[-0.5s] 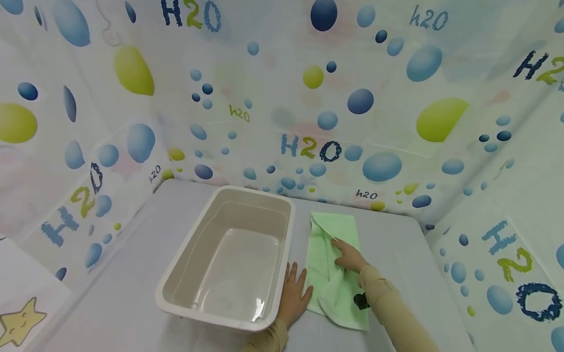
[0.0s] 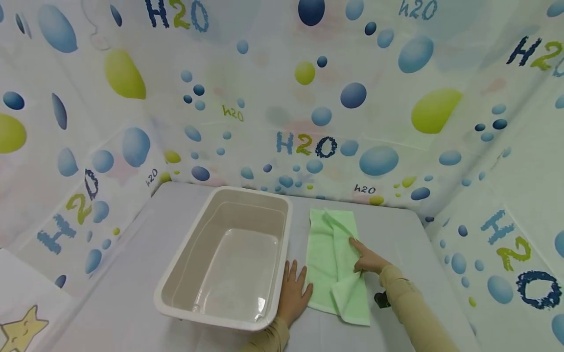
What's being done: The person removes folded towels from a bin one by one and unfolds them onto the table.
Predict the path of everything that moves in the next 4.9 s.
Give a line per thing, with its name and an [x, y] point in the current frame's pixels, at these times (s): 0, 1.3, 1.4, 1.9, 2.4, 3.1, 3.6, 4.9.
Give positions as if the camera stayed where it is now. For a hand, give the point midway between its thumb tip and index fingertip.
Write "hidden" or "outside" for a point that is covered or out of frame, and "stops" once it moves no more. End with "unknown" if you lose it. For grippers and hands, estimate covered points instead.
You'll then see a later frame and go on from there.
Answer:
light green towel: [337, 266] [349, 265] [350, 264] [356, 267] [357, 269] stops
right hand: [346, 254] [383, 264] [385, 264] [395, 264] [399, 264] [396, 265] [389, 283] [385, 290]

